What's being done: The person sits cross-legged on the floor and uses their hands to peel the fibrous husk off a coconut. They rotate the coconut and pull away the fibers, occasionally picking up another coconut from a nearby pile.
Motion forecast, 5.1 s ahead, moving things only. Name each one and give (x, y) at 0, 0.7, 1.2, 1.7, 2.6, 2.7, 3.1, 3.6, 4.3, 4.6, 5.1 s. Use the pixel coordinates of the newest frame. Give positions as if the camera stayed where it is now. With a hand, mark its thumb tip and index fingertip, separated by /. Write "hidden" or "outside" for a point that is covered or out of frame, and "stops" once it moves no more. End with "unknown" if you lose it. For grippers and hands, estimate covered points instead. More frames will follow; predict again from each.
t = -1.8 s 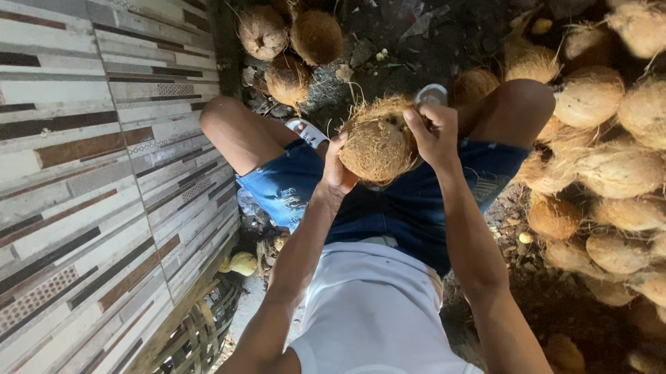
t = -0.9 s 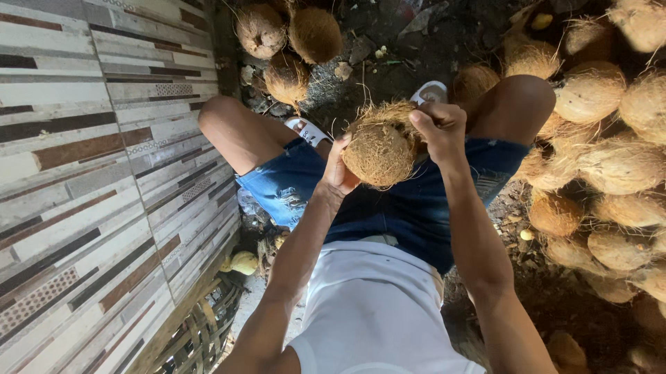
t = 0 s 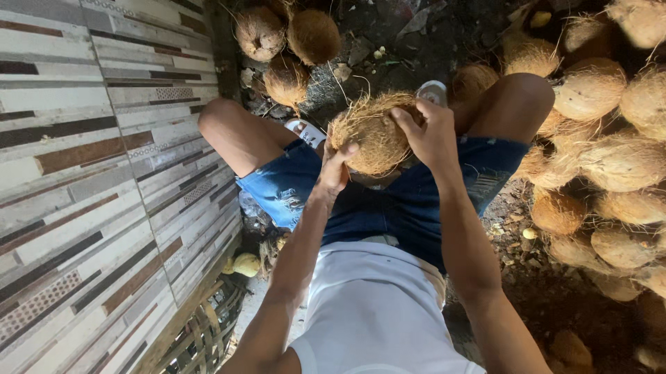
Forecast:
brown fibrous coconut: (374, 135) (375, 135) (370, 137) (376, 138) (367, 142) (366, 139) (370, 138) (364, 137) (359, 135) (364, 136) (367, 134)
left hand: (357, 145)/(336, 120) (352, 145)/(341, 125) (349, 145)/(343, 123) (337, 139)/(361, 130) (338, 143)/(358, 131) (338, 144)/(358, 132) (340, 140)/(354, 128) (352, 138)/(343, 124) (332, 137)/(348, 124) (339, 140)/(347, 125) (344, 139)/(346, 127)
right hand: (393, 114)/(414, 134) (420, 105)/(421, 127) (398, 112)/(414, 133) (425, 98)/(432, 118) (428, 91)/(427, 81) (423, 92)/(416, 91) (379, 104)/(406, 117) (386, 114)/(398, 133) (424, 97)/(435, 88) (386, 115)/(400, 120) (406, 99)/(416, 129)

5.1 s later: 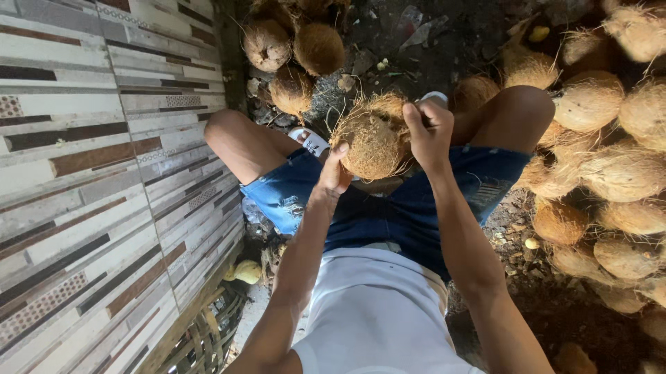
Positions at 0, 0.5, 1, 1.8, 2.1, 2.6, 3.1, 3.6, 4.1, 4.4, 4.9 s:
left hand: (349, 144)/(351, 133) (352, 142)/(346, 125) (348, 147)/(352, 132) (345, 145)/(359, 133) (344, 147)/(360, 134) (344, 143)/(361, 133) (346, 147)/(359, 134) (344, 144)/(349, 130) (340, 147)/(352, 132) (344, 146)/(349, 131) (337, 138)/(342, 129)
right hand: (410, 105)/(419, 135) (396, 106)/(418, 129) (413, 106)/(426, 128) (406, 106)/(418, 137) (413, 112)/(426, 132) (428, 102)/(425, 128) (422, 113)/(410, 101) (391, 123)/(416, 133) (415, 111)/(418, 139) (424, 104)/(416, 114) (385, 136)/(398, 102)

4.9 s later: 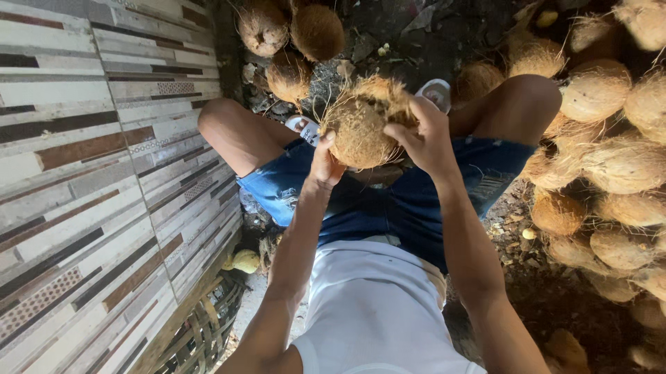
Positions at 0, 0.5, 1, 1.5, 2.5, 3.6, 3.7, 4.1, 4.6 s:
brown fibrous coconut: (365, 126) (368, 132) (372, 135) (369, 139) (371, 133) (373, 126) (375, 127) (379, 136) (383, 140)
left hand: (335, 129)/(341, 119) (341, 136)/(347, 120) (341, 138)/(354, 125) (337, 135)/(358, 126) (348, 135)/(350, 121) (370, 138)/(336, 108) (366, 148)/(341, 106) (364, 140)/(357, 118) (359, 141)/(366, 132)
right hand: (386, 128)/(399, 93) (409, 104)/(415, 86) (418, 97)/(420, 127) (422, 102)/(426, 122) (397, 115)/(410, 142) (391, 109)/(419, 107) (390, 104)/(416, 105) (410, 95)/(418, 126) (424, 93)/(429, 113)

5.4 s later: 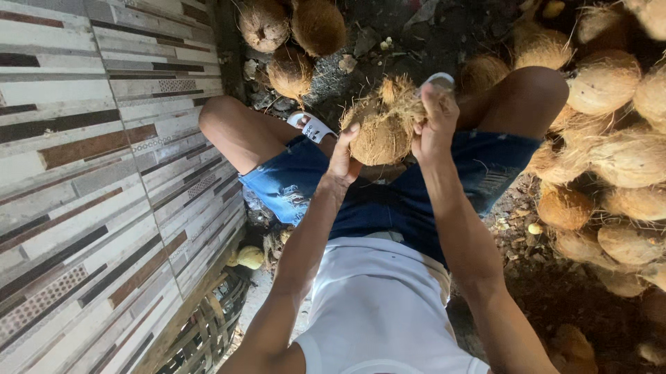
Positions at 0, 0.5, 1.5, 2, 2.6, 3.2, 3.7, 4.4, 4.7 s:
brown fibrous coconut: (381, 126) (374, 117) (370, 118) (371, 116) (366, 117) (372, 114) (365, 114) (367, 121) (359, 111)
left hand: (359, 132)/(364, 117) (359, 129)/(335, 105) (355, 122)/(337, 106) (352, 127)/(332, 106) (349, 128)/(330, 108) (358, 129)/(331, 104) (354, 129)/(321, 102) (340, 115)/(356, 102) (336, 114)/(341, 100)
right hand: (426, 89)/(427, 107) (432, 88)/(430, 108) (408, 113)/(414, 132) (415, 114)/(419, 123) (411, 108)/(409, 132) (431, 113)/(427, 111) (405, 116)/(416, 145) (422, 112)/(423, 114) (407, 100)/(405, 94)

